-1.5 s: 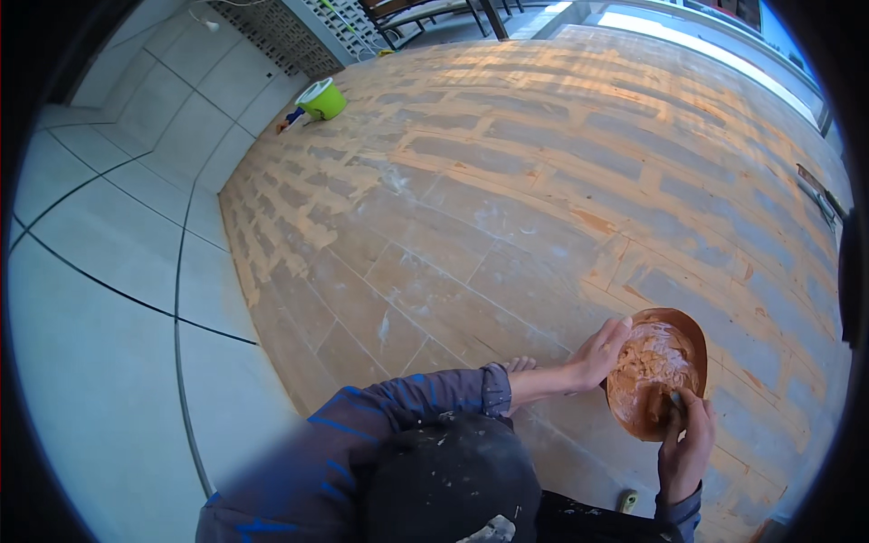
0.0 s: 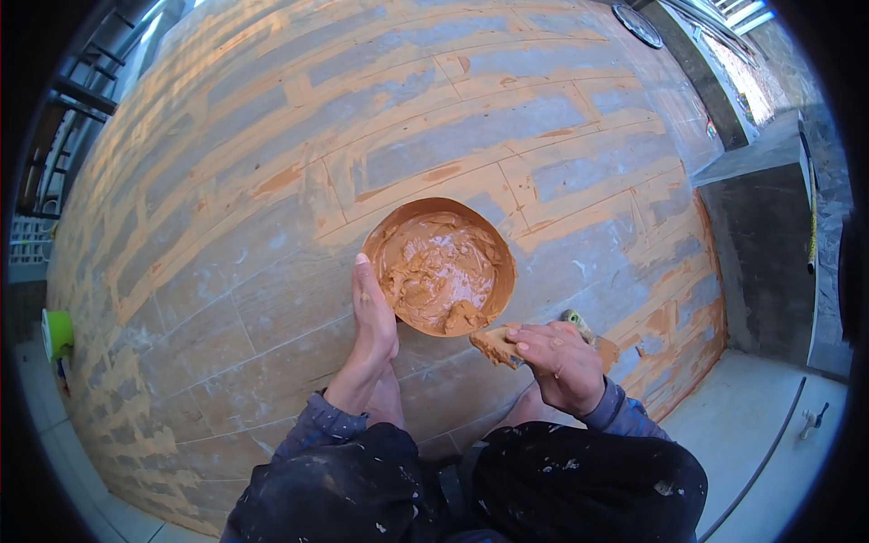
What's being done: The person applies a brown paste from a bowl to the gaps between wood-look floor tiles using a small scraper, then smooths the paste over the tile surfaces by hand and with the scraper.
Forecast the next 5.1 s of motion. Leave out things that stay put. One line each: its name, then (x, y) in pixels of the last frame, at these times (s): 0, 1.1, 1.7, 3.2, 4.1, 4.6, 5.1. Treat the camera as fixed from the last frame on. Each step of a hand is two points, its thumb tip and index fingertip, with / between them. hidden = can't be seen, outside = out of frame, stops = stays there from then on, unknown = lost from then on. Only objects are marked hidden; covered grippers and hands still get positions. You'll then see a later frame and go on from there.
round bowl of brown paste: (439, 267) hidden (416, 276) (394, 273) (356, 267) (315, 282) (309, 304)
small flat paste-covered scraper: (498, 346) (647, 272) (649, 250) (590, 288) (549, 304) (530, 254) (462, 266)
right hand: (524, 369)/(510, 358) (646, 282)/(650, 270) (654, 263)/(656, 252) (592, 307)/(596, 287) (540, 325)/(546, 307) (528, 263)/(534, 250) (470, 279)/(470, 268)

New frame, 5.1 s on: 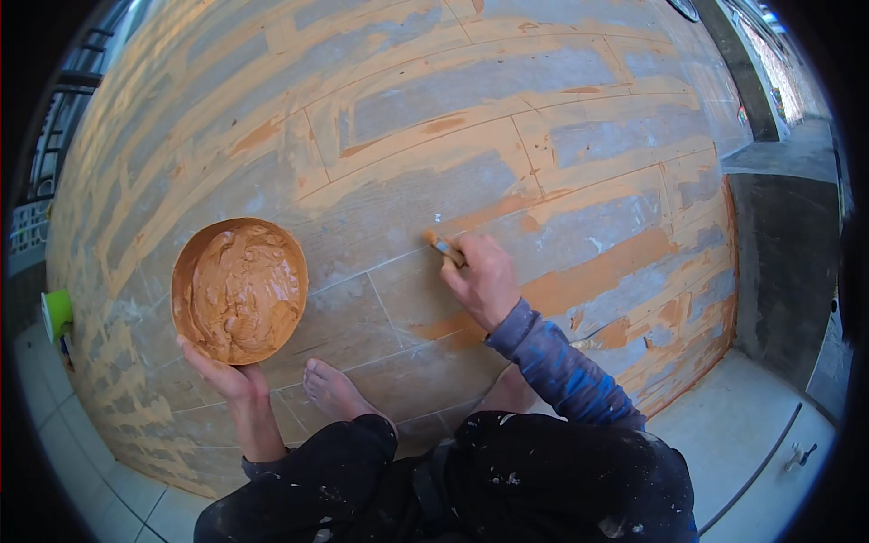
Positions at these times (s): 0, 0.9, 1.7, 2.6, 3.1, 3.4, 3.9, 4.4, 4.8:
round bowl of brown paste: (239, 291) (243, 295) (346, 278) (359, 272) (285, 298) (269, 306) (258, 305) (257, 304) (246, 316)
small flat paste-covered scraper: (443, 246) (458, 235) (369, 326) (386, 337) (546, 214) (464, 234) (507, 215) (486, 225) (484, 208)
left hand: (180, 339)/(191, 302) (188, 346)/(197, 310) (258, 284)/(295, 254) (268, 274)/(309, 246) (210, 323)/(235, 290) (204, 337)/(222, 306) (193, 335)/(213, 305) (194, 339)/(211, 309) (185, 354)/(200, 322)
right hand: (453, 264)/(454, 249) (469, 262)/(457, 235) (387, 332)/(368, 317) (424, 341)/(384, 330) (546, 229)/(546, 206) (475, 261)/(465, 235) (522, 235)/(515, 211) (498, 252)/(489, 227) (486, 230)/(483, 207)

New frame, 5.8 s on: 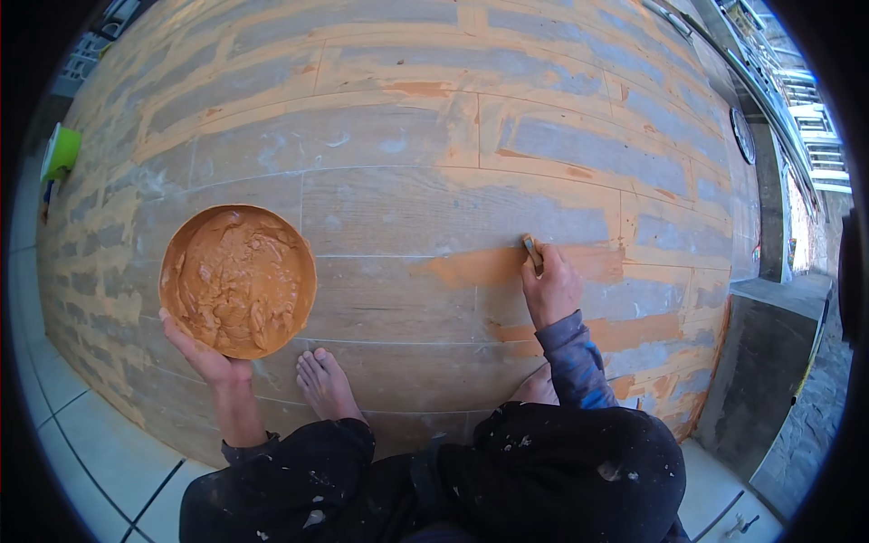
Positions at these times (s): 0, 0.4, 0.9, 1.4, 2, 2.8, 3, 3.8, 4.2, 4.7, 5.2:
round bowl of brown paste: (238, 281) (237, 266) (215, 267) (204, 270) (188, 266) (187, 270) (187, 267) (190, 282) (189, 283) (188, 285) (186, 290)
small flat paste-covered scraper: (531, 250) (366, 279) (347, 280) (326, 278) (298, 288) (407, 256) (297, 270) (332, 192) (319, 169) (313, 196) (320, 238)
left hand: (164, 316)/(186, 280) (163, 295)/(185, 261) (160, 303)/(177, 273) (154, 306)/(169, 279) (134, 302)/(153, 274) (134, 303)/(152, 277) (135, 302)/(154, 275) (143, 318)/(159, 298) unknown
right hand: (527, 263)/(534, 246) (372, 293)/(377, 281) (355, 301)/(355, 292) (328, 298)/(328, 285) (316, 304)/(314, 291) (398, 277)/(399, 265) (298, 290)/(297, 276) (336, 214)/(331, 200) (332, 178)/(326, 170) (332, 204)/(318, 198) (335, 247)/(323, 240)

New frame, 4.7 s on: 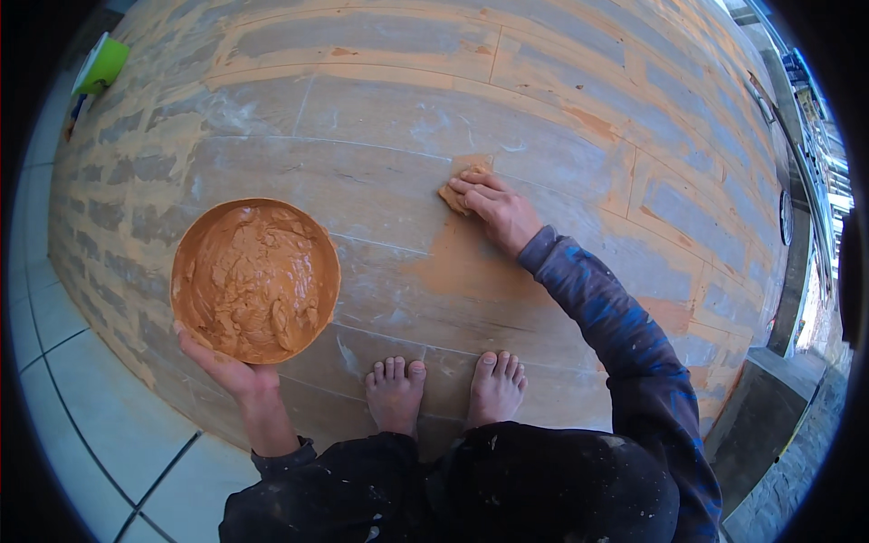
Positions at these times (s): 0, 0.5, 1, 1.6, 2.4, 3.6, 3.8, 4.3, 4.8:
round bowl of brown paste: (255, 281) (251, 287) (247, 294) (251, 290) (246, 295) (248, 304) (277, 304) (331, 301) (323, 305)
small flat paste-covered scraper: (456, 194) (456, 247) (428, 277) (458, 160) (481, 226) (465, 255) (435, 271) (375, 427) (354, 361)
right hand: (478, 211)/(464, 200) (475, 261)/(461, 250) (453, 279)/(432, 258) (471, 186)/(466, 163) (503, 246)/(488, 220) (480, 257)/(463, 254) (454, 282)/(435, 271) (421, 401)/(374, 397) (377, 368)/(370, 353)

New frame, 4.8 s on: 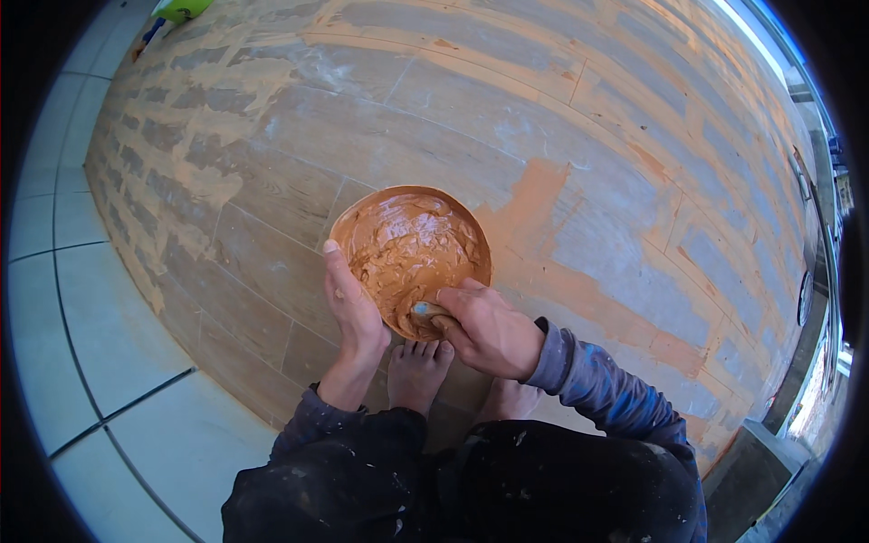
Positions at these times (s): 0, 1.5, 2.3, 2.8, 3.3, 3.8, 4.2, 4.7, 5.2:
round bowl of brown paste: (410, 261) (383, 245) (367, 255) (366, 255) (356, 268) (357, 257) (365, 261) (368, 259) (378, 242)
small flat paste-covered scraper: (428, 315) (654, 254) (649, 246) (494, 148) (530, 144) (554, 133) (492, 114) (487, 78) (454, 62)
left hand: (325, 246)/(363, 226) (300, 245)/(326, 225) (290, 267)/(313, 243) (287, 277)/(310, 249) (284, 296)/(303, 272) (282, 286)/(300, 261) (285, 299)/(306, 268) (291, 302)/(310, 269) (295, 286)/(314, 251)
right hand: (447, 327)/(444, 311) (643, 254)/(655, 243) (641, 249)/(647, 245) (508, 153)/(498, 143) (551, 153)/(539, 150) (568, 132)/(557, 127) (510, 117)/(494, 112) (505, 91)/(490, 87) (482, 60)/(460, 61)

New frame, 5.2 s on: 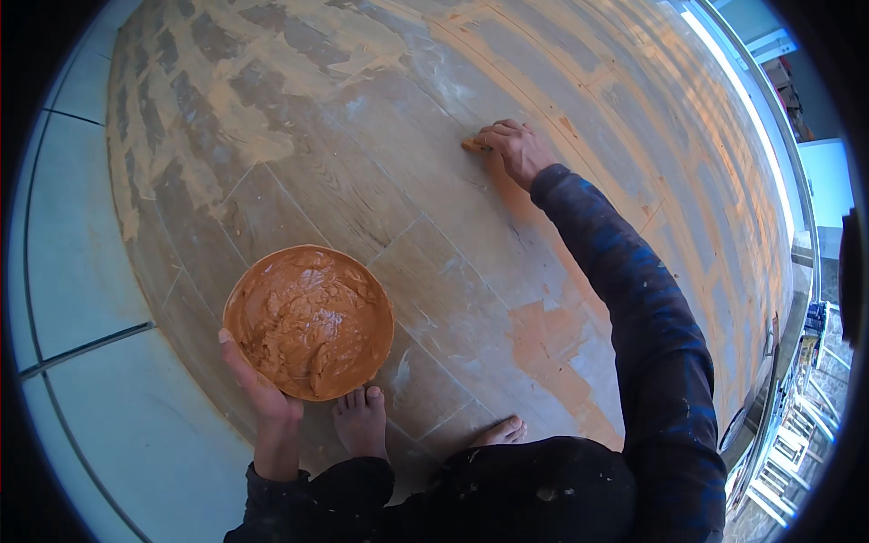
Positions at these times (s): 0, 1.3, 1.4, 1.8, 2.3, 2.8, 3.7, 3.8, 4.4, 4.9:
round bowl of brown paste: (308, 323) (318, 324) (314, 321) (346, 305) (374, 282) (308, 288) (314, 290) stops
small flat paste-covered scraper: (475, 144) (505, 146) (519, 192) (375, 371) (398, 385) (551, 94) (486, 152) (538, 112) (464, 160) (407, 47)
left hand: (218, 341)/(250, 305) (227, 355)/(259, 314) (226, 348)/(257, 307) (248, 310)/(290, 271) (268, 278)/(317, 248) (226, 300)/(259, 274) (230, 305)/(263, 277) (231, 305)/(263, 277) (233, 302)/(267, 274) (235, 312)/(268, 284)
right hand: (507, 153)/(483, 145) (531, 152)/(510, 141) (545, 196)/(525, 186) (410, 378)/(387, 353) (410, 386)/(393, 359) (559, 104)/(558, 92) (516, 156)/(508, 137) (548, 121)/(546, 108) (490, 164)/(482, 146) (428, 44)/(416, 38)

